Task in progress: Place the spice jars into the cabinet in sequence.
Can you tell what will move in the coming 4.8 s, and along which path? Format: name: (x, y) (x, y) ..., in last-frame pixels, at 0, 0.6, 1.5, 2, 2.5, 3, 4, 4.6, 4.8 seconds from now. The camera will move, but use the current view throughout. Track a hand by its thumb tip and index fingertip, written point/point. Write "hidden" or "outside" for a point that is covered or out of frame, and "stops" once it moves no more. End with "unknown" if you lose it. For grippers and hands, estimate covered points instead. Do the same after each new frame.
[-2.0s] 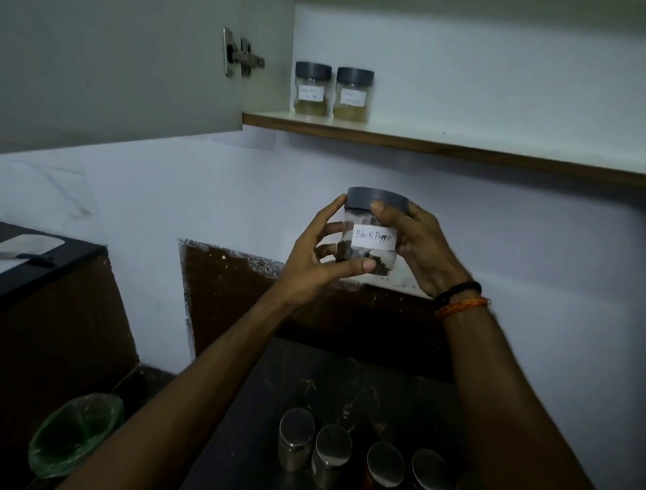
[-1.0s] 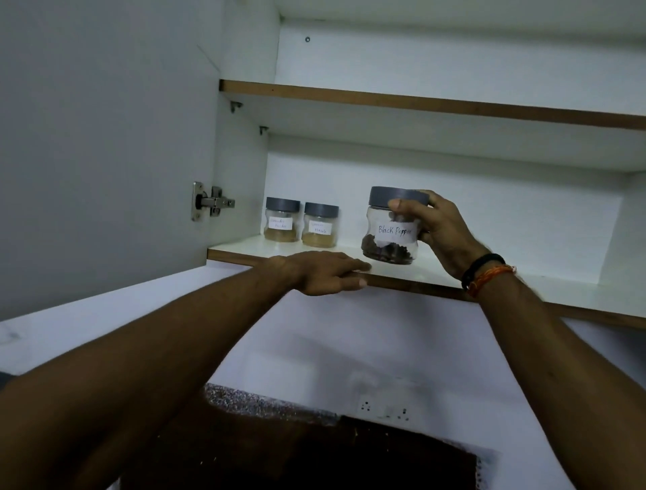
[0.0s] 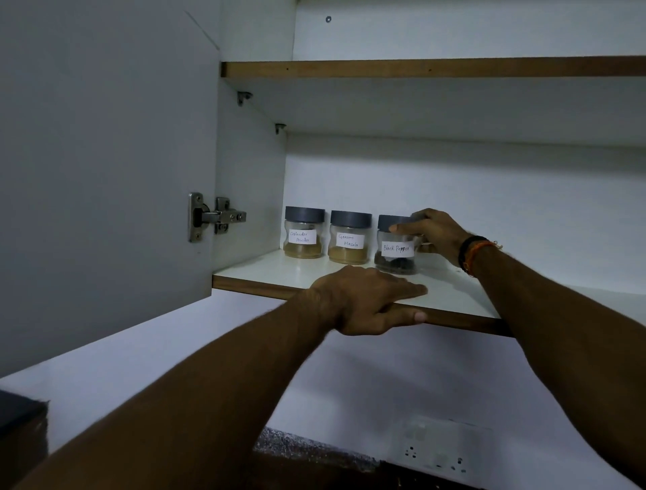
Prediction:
left hand: (419, 310)/(421, 285) (418, 308)/(418, 284) (418, 307)/(416, 281) (420, 311)/(413, 285) (415, 335)/(403, 297) outside outside outside outside
right hand: (391, 230)/(403, 224) (387, 230)/(398, 226) (387, 225)/(412, 215) (423, 226)/(434, 227) (457, 378)/(455, 362) outside outside outside outside

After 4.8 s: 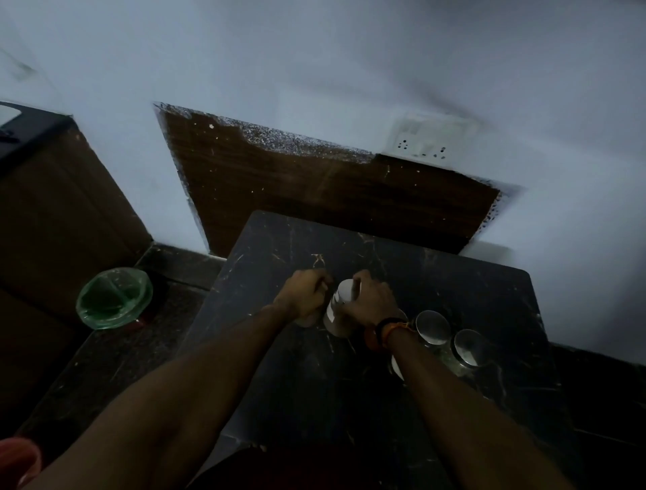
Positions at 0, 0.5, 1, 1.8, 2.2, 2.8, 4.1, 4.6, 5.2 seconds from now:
cinnamon jar with steel lid: (342, 307) (368, 243) (400, 190) outside outside outside outside outside outside
left hand: (324, 285)/(332, 282) (351, 230)/(375, 236) (379, 185)/(392, 188) outside outside outside outside stops
right hand: (334, 306)/(353, 283) (377, 237)/(372, 198) (413, 164)/(405, 146) outside outside outside outside outside outside

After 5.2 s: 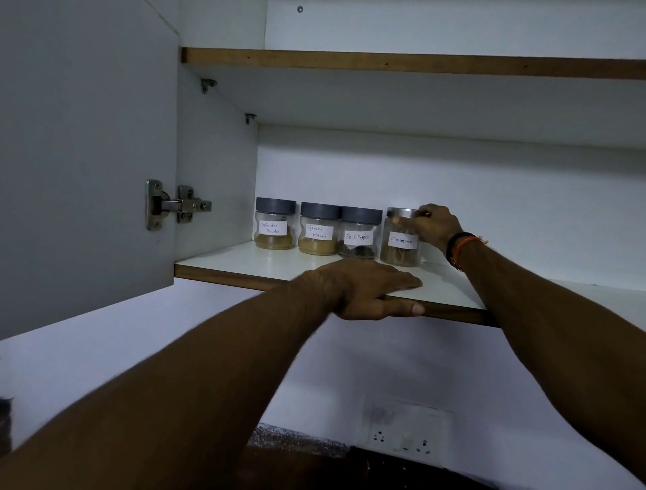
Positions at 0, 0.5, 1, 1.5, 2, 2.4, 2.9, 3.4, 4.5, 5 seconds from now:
left hand: (416, 303)/(416, 278) (415, 302)/(413, 276) (419, 310)/(412, 279) (390, 339)/(394, 288) outside/(310, 474) outside outside outside outside outside
right hand: (392, 219)/(408, 223) (400, 210)/(425, 210) (416, 231)/(425, 230) (410, 284)/(410, 274) (346, 483)/(343, 479) outside outside outside outside outside

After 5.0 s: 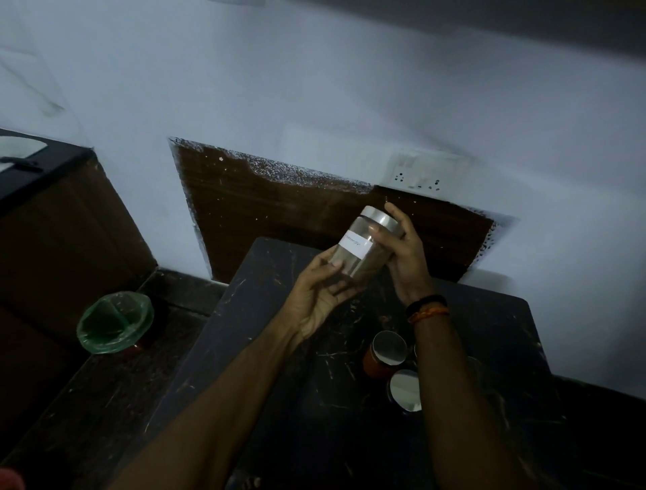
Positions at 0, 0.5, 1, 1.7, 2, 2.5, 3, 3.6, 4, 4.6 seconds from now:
cinnamon jar with steel lid: (364, 245) (374, 249) (388, 224) (498, 44) outside outside outside outside outside outside
left hand: (345, 266)/(347, 249) (366, 275)/(360, 241) (378, 251)/(372, 215) (468, 100)/(463, 50) (517, 43)/outside outside outside outside stops
right hand: (371, 229)/(385, 204) (388, 230)/(384, 203) (402, 203)/(398, 176) outside outside outside outside outside outside outside

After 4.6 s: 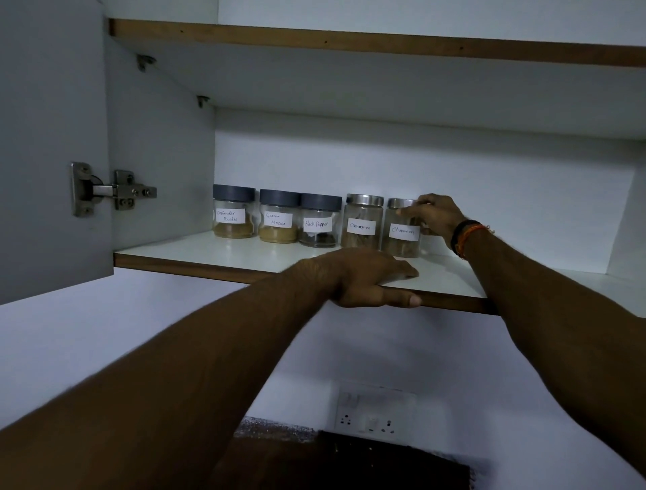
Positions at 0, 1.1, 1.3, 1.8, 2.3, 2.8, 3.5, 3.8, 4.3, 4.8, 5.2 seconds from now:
left hand: (414, 294)/(414, 267) (416, 294)/(413, 270) (413, 312)/(411, 287) outside/(441, 460) outside outside outside outside outside outside outside
right hand: (399, 212)/(408, 212) (424, 229)/(431, 223) (444, 259)/(452, 245) outside/(481, 485) outside outside outside outside outside outside outside

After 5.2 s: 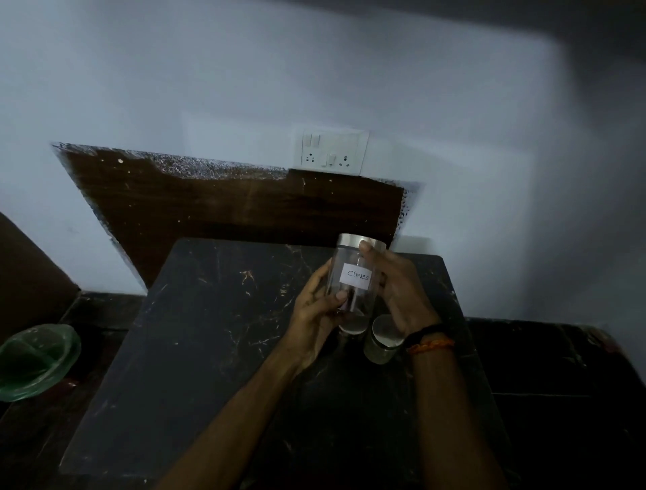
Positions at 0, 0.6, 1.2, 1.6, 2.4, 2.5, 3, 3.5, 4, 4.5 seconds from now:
cloves jar with steel lid: (355, 275) (409, 100) outside outside outside outside outside outside stops
left hand: (347, 294)/(340, 262) (388, 136)/(380, 92) outside outside outside outside outside stops
right hand: (362, 249)/(354, 250) (430, 50)/(413, 58) outside outside outside outside outside outside outside outside

